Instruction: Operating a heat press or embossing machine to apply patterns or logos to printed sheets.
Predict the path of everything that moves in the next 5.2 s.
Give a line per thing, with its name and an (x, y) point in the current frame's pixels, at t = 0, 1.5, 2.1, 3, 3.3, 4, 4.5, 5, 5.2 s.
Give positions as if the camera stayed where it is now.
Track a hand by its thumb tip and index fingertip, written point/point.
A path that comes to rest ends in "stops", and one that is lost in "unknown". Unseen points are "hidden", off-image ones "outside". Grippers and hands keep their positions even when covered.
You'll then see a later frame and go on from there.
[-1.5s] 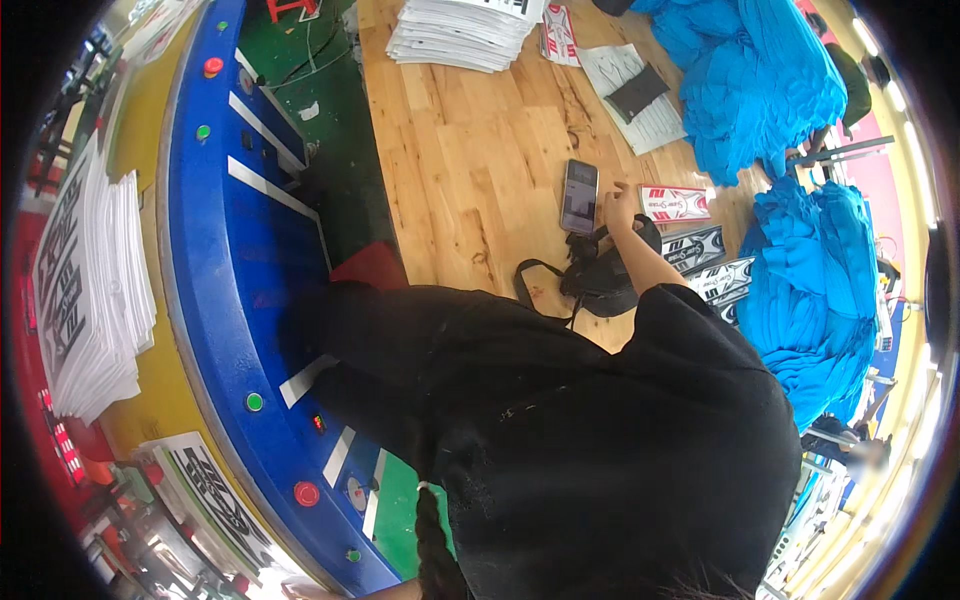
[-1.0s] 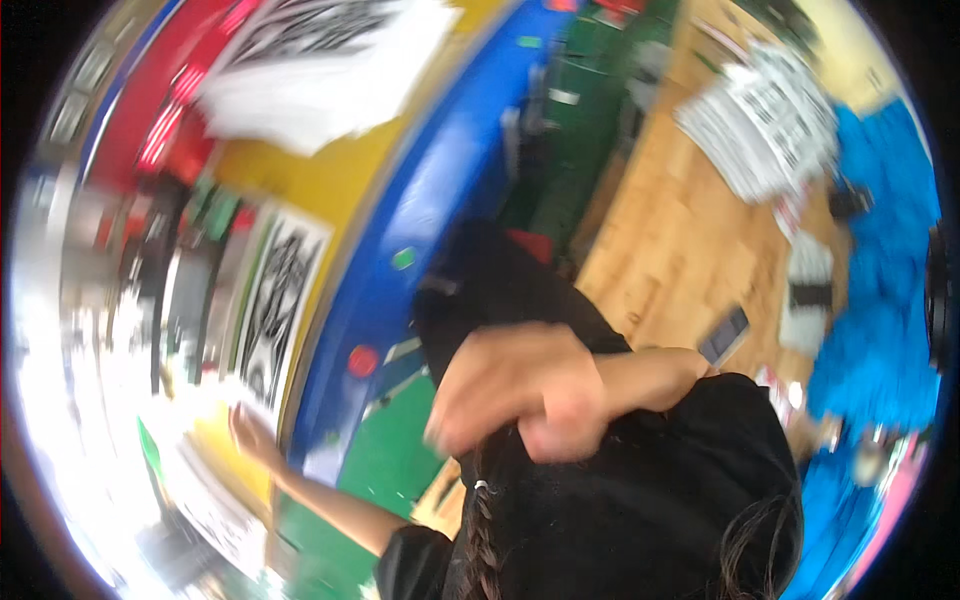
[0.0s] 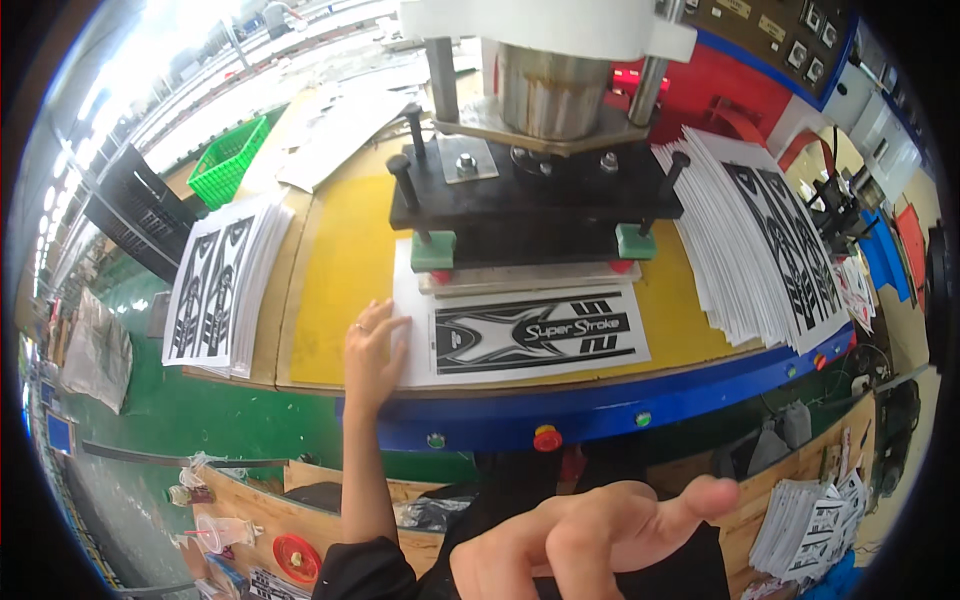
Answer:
white sheet with black SuperStroke print: (521, 328) (529, 326) (530, 334) (523, 342) (521, 342) (520, 344) (522, 341) (515, 347) (521, 341)
left hand: (400, 341)/(407, 319) (420, 344)/(423, 320) (409, 342)/(417, 314) (390, 347)/(405, 317) stops
right hand: (747, 468)/outside (650, 336)/(653, 315) (655, 334)/(655, 305) (652, 335)/(646, 302) (649, 336)/(645, 303) stops

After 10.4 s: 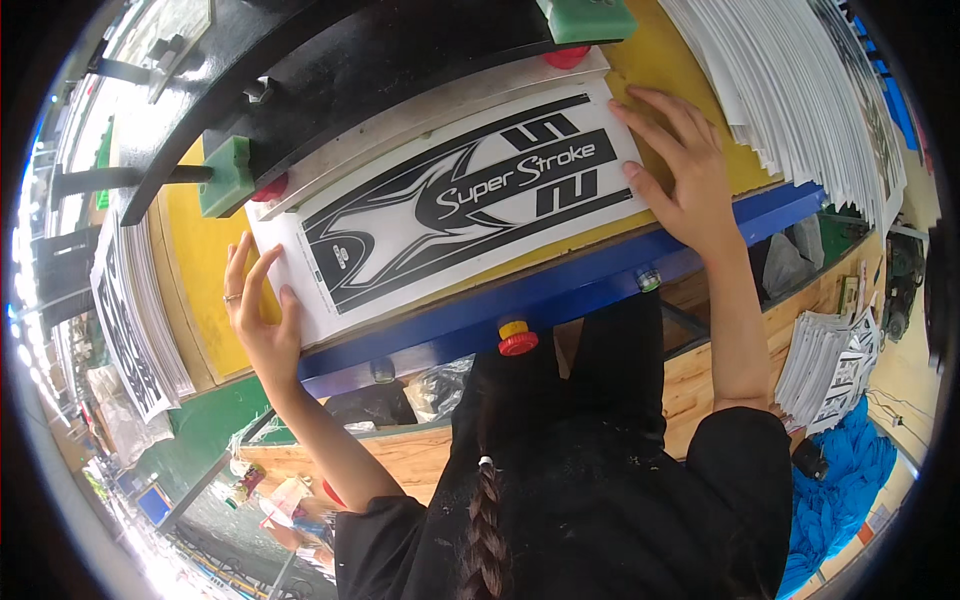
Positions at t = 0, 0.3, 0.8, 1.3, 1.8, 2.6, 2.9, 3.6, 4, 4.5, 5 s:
left hand: (278, 292)/(273, 248) (278, 287)/(274, 249) (392, 349)/(312, 310) (398, 319)/(326, 283) (519, 345)/(510, 343) (577, 351)/(577, 345) (567, 333)/(568, 330) (559, 312)/(558, 312) (558, 312)/(557, 313) (566, 335)/(567, 340) (555, 350)/(555, 342)
right hand: (628, 165)/(616, 109) (636, 160)/(631, 112) (639, 265)/(659, 172) (653, 237)/(658, 156) (612, 284)/(598, 266) (556, 306)/(555, 309) (552, 306)/(552, 307) (546, 315)/(551, 303) (547, 321)/(544, 309) (556, 333)/(545, 321) (547, 355)/(536, 340)

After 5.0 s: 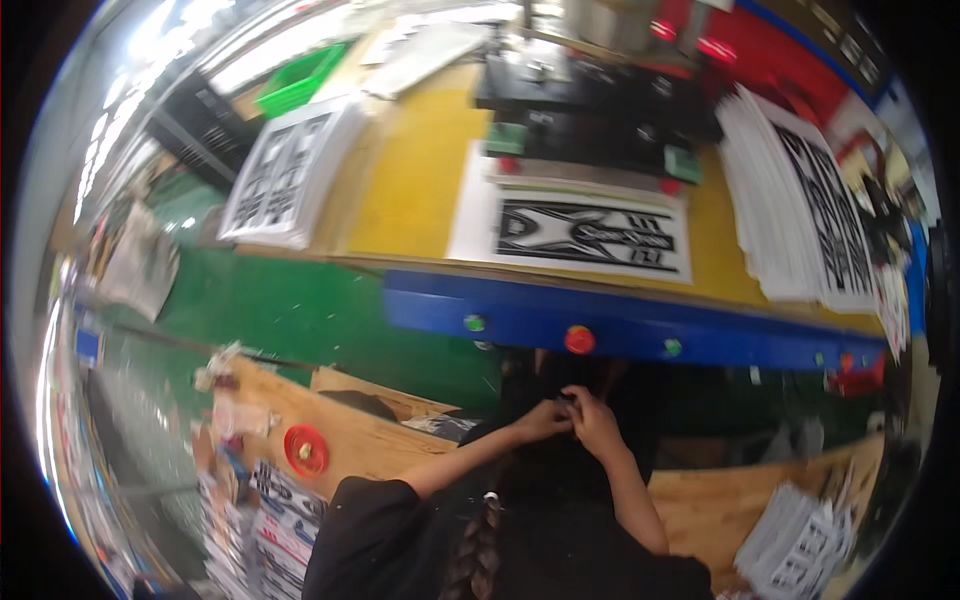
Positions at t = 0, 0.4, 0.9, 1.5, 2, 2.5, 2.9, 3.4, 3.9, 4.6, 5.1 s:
white sheet with black SuperStroke print: (571, 229) (571, 229) (562, 240) (577, 213) stops
left hand: (568, 426)/(570, 422) (526, 352)/(538, 348) (434, 274)/(448, 247) (470, 241)/(480, 211) (473, 235)/(484, 201) (472, 233)/(483, 202) stops
right hand: (570, 409)/(567, 393) (653, 348)/(655, 336) (646, 324)/(664, 291) (677, 271)/(686, 238) (679, 264)/(688, 225) stops

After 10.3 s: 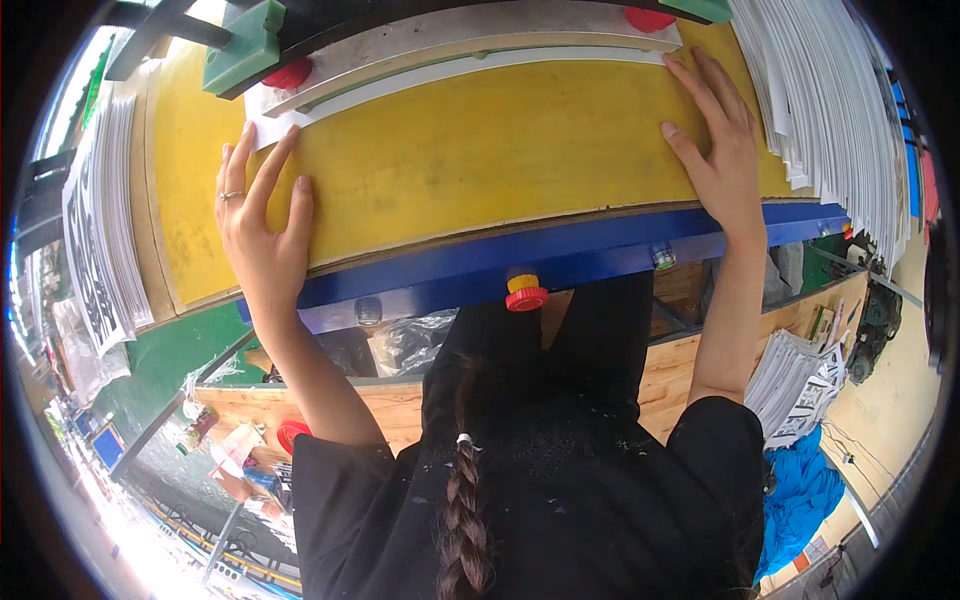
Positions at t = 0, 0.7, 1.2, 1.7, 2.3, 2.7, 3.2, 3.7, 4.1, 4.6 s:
left hand: (293, 178)/(287, 132) (291, 176)/(288, 132) (289, 180)/(286, 140) (378, 290)/(315, 232) (380, 282)/(350, 269) (535, 301)/(535, 289) (539, 272)/(538, 272) (541, 275)/(535, 273) (540, 274)/(534, 271) (543, 286)/(540, 279)
right hand: (663, 123)/(668, 62) (656, 121)/(664, 61) (659, 121)/(674, 66) (653, 240)/(682, 145) (653, 245)/(677, 182) (579, 273)/(569, 259) (541, 276)/(540, 268) (540, 281)/(537, 267) (542, 284)/(534, 267) (542, 293)/(535, 278)

